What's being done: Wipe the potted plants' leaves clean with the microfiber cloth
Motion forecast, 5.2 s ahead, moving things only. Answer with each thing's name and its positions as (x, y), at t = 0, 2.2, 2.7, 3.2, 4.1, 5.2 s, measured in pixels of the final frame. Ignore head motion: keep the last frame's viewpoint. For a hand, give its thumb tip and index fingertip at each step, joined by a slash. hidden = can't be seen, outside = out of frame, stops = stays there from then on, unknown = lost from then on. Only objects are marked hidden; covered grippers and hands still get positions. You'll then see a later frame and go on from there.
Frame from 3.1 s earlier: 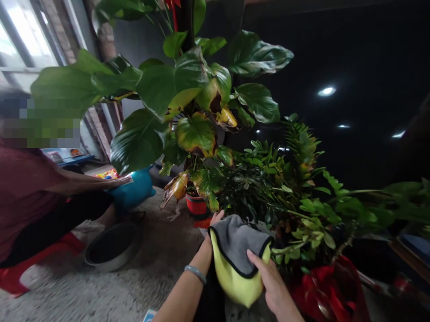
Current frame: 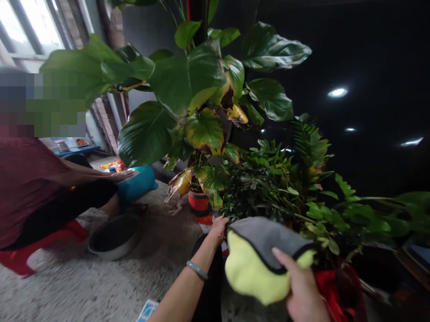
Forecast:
gray and yellow microfiber cloth: (265, 258) (277, 235) (262, 259) (258, 267) (247, 194) (316, 207)
right hand: (274, 246)/(278, 240) (282, 221)/(290, 215) (272, 244)/(276, 240) (273, 245)/(273, 242) (251, 209)/(255, 205) (302, 215)/(311, 213)

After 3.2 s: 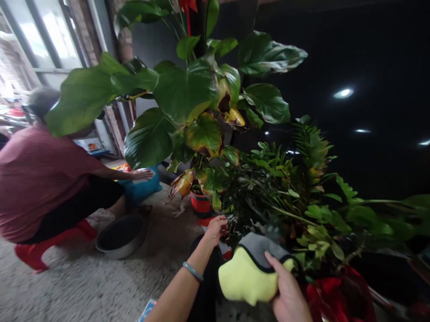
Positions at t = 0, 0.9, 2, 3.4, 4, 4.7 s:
gray and yellow microfiber cloth: (255, 267) (245, 194) (314, 208) hidden (324, 236) (282, 236)
right hand: (271, 245)/(271, 243) (248, 209)/(254, 205) (299, 216)/(309, 215) (335, 239)/(338, 249) (294, 257)/(294, 269) (287, 259)/(287, 263)

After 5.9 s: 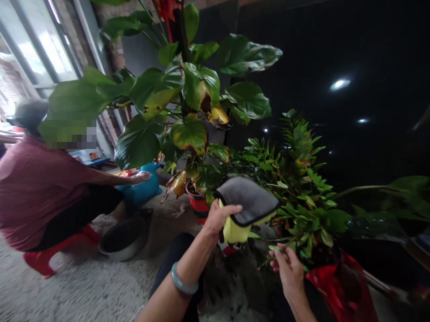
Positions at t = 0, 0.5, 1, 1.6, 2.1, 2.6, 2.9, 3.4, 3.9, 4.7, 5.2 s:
gray and yellow microfiber cloth: (247, 207) (236, 226) (235, 243) (216, 197) (227, 221) (236, 240) (223, 203) (224, 196) (231, 195) (252, 245) (247, 234)
left hand: (242, 207)/(238, 198) (232, 227)/(232, 214) (229, 237)/(233, 232) (211, 197)/(213, 194) (222, 220)/(224, 211) (223, 227)/(228, 219) (220, 209)/(224, 207) (218, 204)/(223, 200) (227, 201)/(233, 199) (250, 237)/(253, 233) (248, 229)/(246, 223)

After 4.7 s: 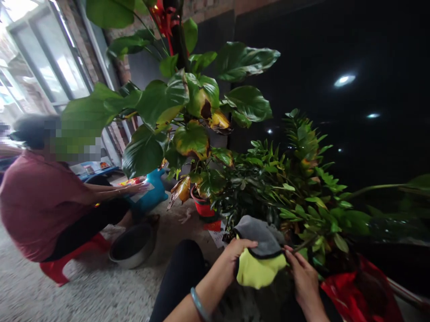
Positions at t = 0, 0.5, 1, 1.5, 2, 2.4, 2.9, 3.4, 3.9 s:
gray and yellow microfiber cloth: (260, 250) (255, 239) (251, 227) (224, 203) (225, 200) (228, 203) (237, 219) (244, 231) (252, 241)
left hand: (258, 242)/(260, 238) (255, 234)/(253, 227) (249, 226)/(246, 217) (221, 208)/(225, 205) (223, 207)/(225, 202) (220, 207)/(226, 200) (226, 224)/(232, 211) (238, 230)/(245, 222) (249, 238)/(247, 226)

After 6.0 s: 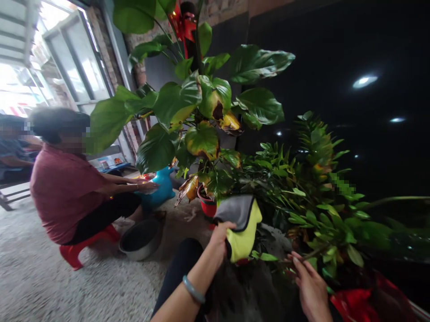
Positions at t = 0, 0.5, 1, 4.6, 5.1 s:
gray and yellow microfiber cloth: (240, 224) (239, 200) (261, 192) (252, 208) (243, 196)
left hand: (236, 226)/(235, 218) (234, 212)/(235, 204) (249, 207)/(251, 196) (240, 227)/(239, 224) (238, 225)/(237, 226)
right hand: (292, 256)/(292, 255) (292, 257)/(292, 255) (292, 255)/(291, 254) (251, 206)/(260, 209) (256, 207)/(250, 193)

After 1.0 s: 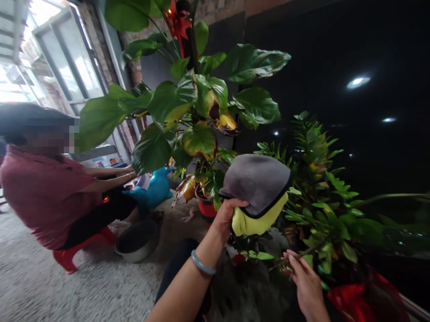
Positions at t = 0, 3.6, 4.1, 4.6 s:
gray and yellow microfiber cloth: (257, 191) (249, 208) (240, 196) (249, 203)
left hand: (246, 207)/(248, 196) (237, 226)/(236, 224) stops
right hand: (288, 254)/(288, 253) (248, 206)/(257, 209) (253, 207)/(247, 193) (269, 220)/(256, 199)

